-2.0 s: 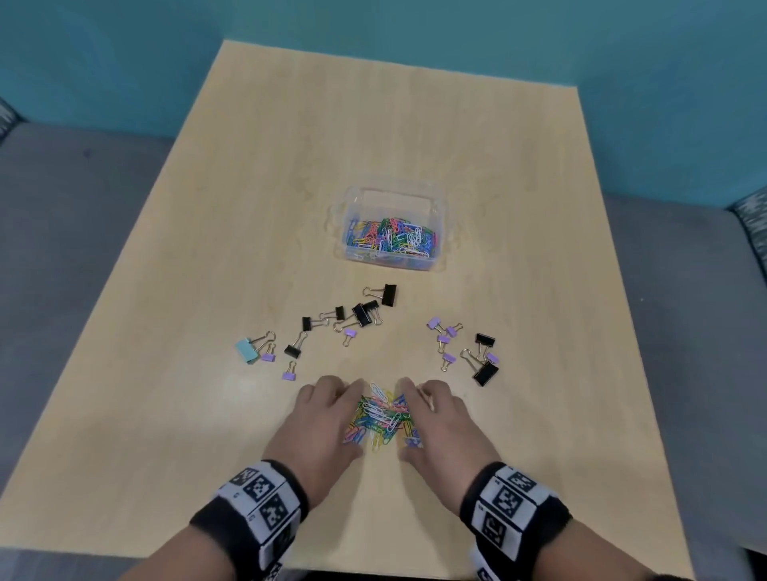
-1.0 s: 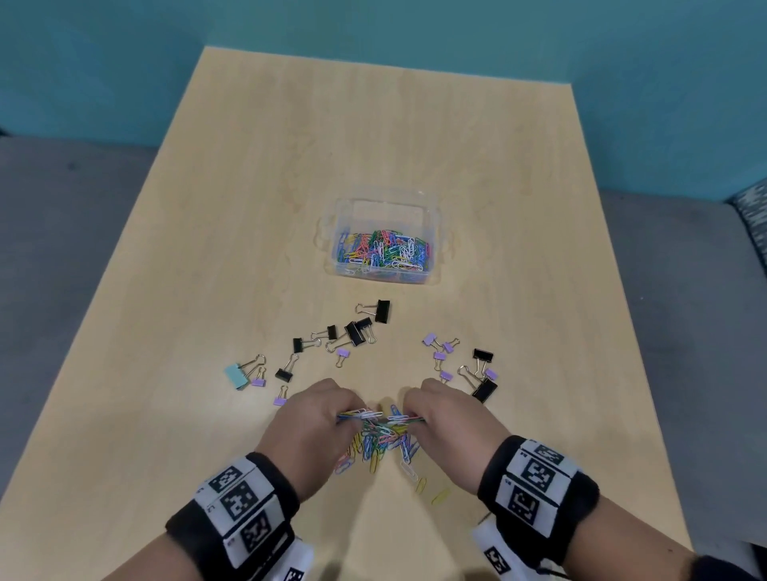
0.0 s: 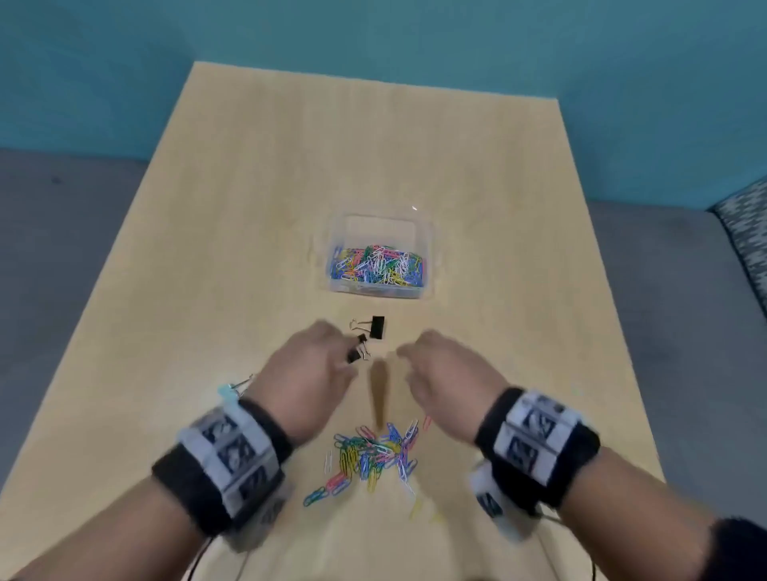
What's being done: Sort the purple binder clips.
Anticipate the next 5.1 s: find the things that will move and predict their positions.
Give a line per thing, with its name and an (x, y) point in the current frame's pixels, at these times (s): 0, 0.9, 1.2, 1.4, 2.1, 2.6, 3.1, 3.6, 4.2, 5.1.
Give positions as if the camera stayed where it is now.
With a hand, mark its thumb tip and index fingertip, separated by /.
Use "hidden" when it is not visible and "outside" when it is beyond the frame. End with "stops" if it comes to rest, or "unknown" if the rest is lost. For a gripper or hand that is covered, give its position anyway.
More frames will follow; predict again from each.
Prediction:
bunch of colorful paper clips: (374, 455) (377, 467) (373, 452) (377, 456) (377, 450) (377, 450) (377, 455) (378, 449) (380, 439) (385, 442)
left hand: (351, 368)/(358, 347) (361, 467)/(371, 429) (352, 447)/(355, 448) (348, 452)/(353, 451) (349, 328)/(353, 326) (345, 274)/(351, 258) (351, 493)/(361, 452) (364, 449)/(373, 430) (354, 423)/(360, 431) (342, 305)/(351, 294)
right hand: (416, 372)/(404, 364) (387, 474)/(379, 437) (406, 460)/(386, 445) (421, 459)/(399, 448) (417, 342)/(420, 350) (416, 278)/(412, 265) (418, 504)/(397, 451) (392, 451)/(384, 431) (397, 428)/(399, 435) (425, 307)/(407, 302)

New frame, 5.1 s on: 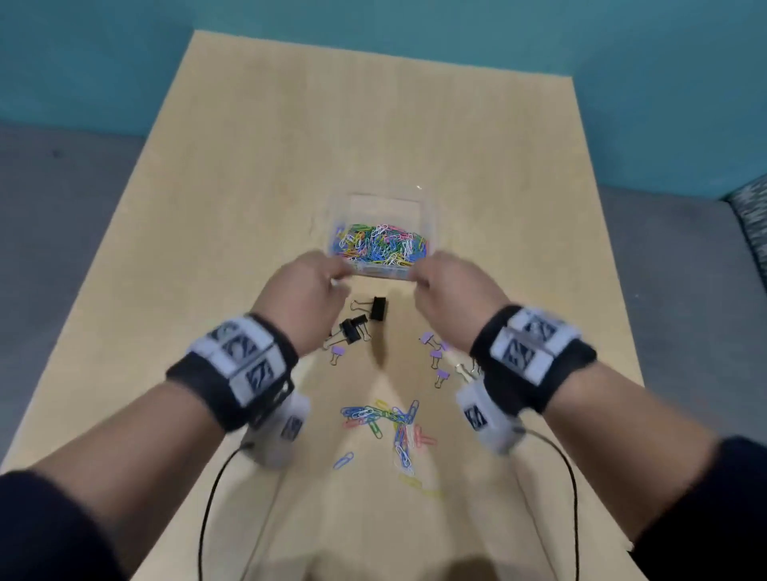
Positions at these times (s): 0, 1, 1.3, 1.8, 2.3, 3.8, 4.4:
left hand: (343, 284)/(352, 273) (365, 437)/(369, 420) (364, 425)/(369, 422) (342, 429)/(354, 429) (347, 290)/(357, 281) (360, 472)/(357, 407) (368, 425)/(372, 422)
right hand: (428, 288)/(410, 282) (397, 440)/(394, 426) (416, 439)/(401, 435) (416, 419)/(412, 426) (426, 288)/(424, 287) (411, 486)/(418, 421) (409, 434)/(398, 429)

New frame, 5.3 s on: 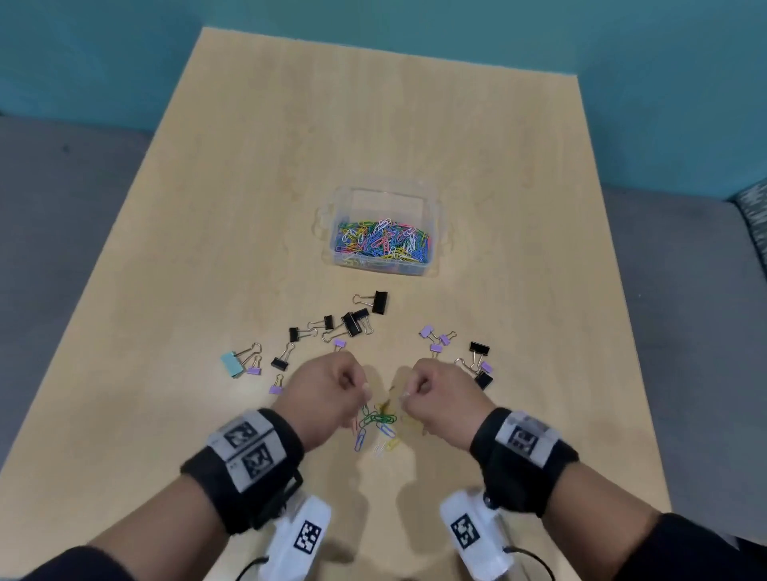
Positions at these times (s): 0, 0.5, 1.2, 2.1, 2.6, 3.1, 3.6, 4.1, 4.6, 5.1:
bunch of colorful paper clips: (378, 422) (378, 422) (378, 422) (382, 417) (388, 417) (406, 421) (407, 422) hidden hidden hidden
left hand: (365, 389)/(356, 393) (365, 226)/(362, 208) (358, 457)/(352, 404) (361, 413)/(370, 409) (339, 420)/(362, 409) (349, 423)/(368, 410) (343, 456)/(366, 438) (342, 254)/(342, 244) (345, 405)/(332, 406) (345, 438)/(358, 437)
right hand: (410, 401)/(411, 399) (399, 225)/(410, 220) (421, 462)/(418, 413) (400, 411)/(395, 414) (403, 411)/(403, 415) (416, 421)/(417, 424) (419, 425)/(421, 427) (428, 248)/(440, 241) (423, 394)/(419, 390) (434, 433)/(412, 427)

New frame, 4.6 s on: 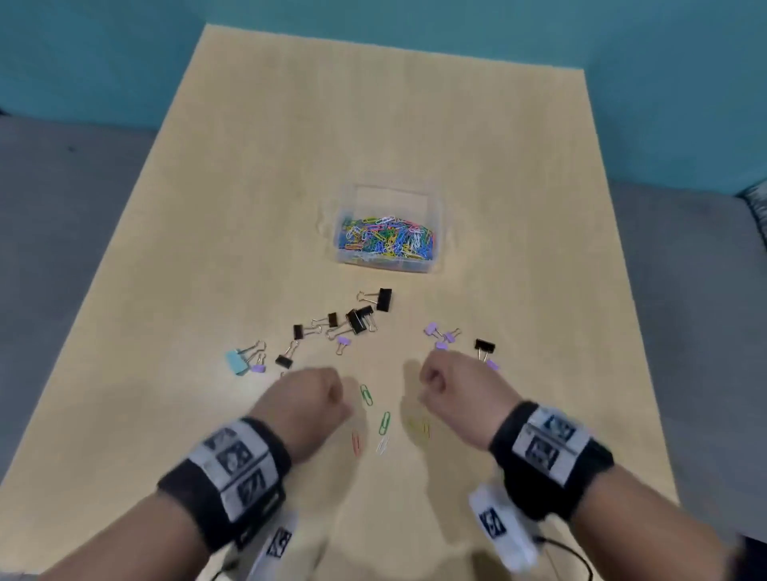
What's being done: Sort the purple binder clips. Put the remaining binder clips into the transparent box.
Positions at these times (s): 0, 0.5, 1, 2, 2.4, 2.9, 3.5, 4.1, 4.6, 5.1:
left hand: (350, 403)/(337, 404) (350, 436)/(363, 435) (359, 443)/(366, 445) (341, 413)/(348, 399) (367, 384)/(356, 382) (364, 405)/(360, 409) (353, 412)/(367, 407) (380, 426)/(392, 427) (375, 361)/(380, 353) (379, 216)/(392, 203)
right hand: (428, 392)/(424, 387) (440, 431)/(418, 424) (438, 428)/(430, 418) (425, 425)/(421, 424) (421, 420)/(413, 424) (423, 424)/(409, 408) (410, 384)/(403, 388) (435, 365)/(422, 363) (420, 177)/(410, 203) (485, 366)/(498, 360)

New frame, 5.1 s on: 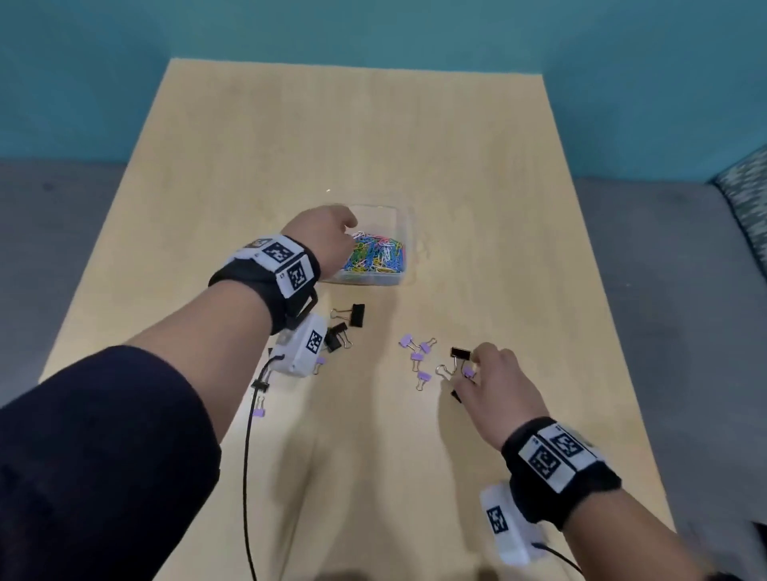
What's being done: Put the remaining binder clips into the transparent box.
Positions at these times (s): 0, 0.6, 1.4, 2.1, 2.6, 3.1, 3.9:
teal binder clip: hidden hidden (191, 408) (201, 406) (208, 404) (216, 407) (227, 412)
left hand: (342, 234)/(355, 220) (231, 383)/(207, 366) (193, 390)/(194, 377) (246, 407)/(243, 392) (219, 393)/(220, 368) (280, 411)/(253, 412) (243, 393)/(236, 384)
right hand: (460, 374)/(472, 367) (455, 384)/(461, 375) (472, 373)/(475, 370) (484, 378)/(479, 380) (471, 328)/(476, 345) (451, 349)/(465, 350) (409, 369)/(427, 366)

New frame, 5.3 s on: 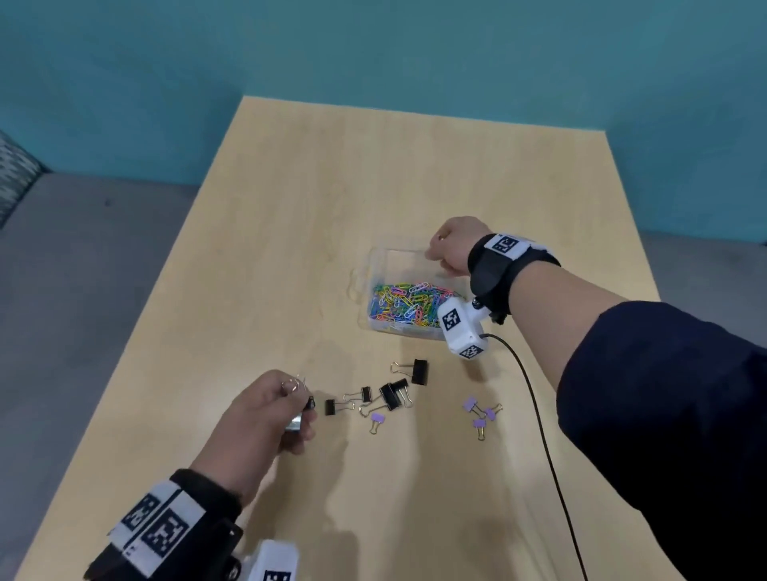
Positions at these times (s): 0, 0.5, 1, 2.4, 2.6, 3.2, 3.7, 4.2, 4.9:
teal binder clip: (294, 422) (360, 335) (408, 271) stops
purple binder clip: (470, 405) (470, 405) (470, 405) (470, 405) (470, 404) hidden hidden hidden (479, 384)
large black binder clip: (419, 371) (419, 371) (419, 371) (419, 371) (419, 371) (419, 371) (419, 371) (419, 371) (465, 365)
left hand: (310, 392)/(303, 406) (410, 240)/(412, 243) (372, 282)/(366, 270) (376, 383)/(362, 387) (371, 381)/(365, 384) (359, 408)/(358, 401) (352, 413)/(354, 400) (400, 432)/(384, 428) (360, 356)/(356, 376)
right hand: (427, 255)/(432, 254) (535, 379)/(521, 359) (514, 417)/(494, 396) (489, 418)/(480, 410) (504, 419)/(493, 413) (461, 401)/(478, 395) (498, 385)/(486, 382) (441, 373)/(437, 361) (472, 357)/(461, 357)

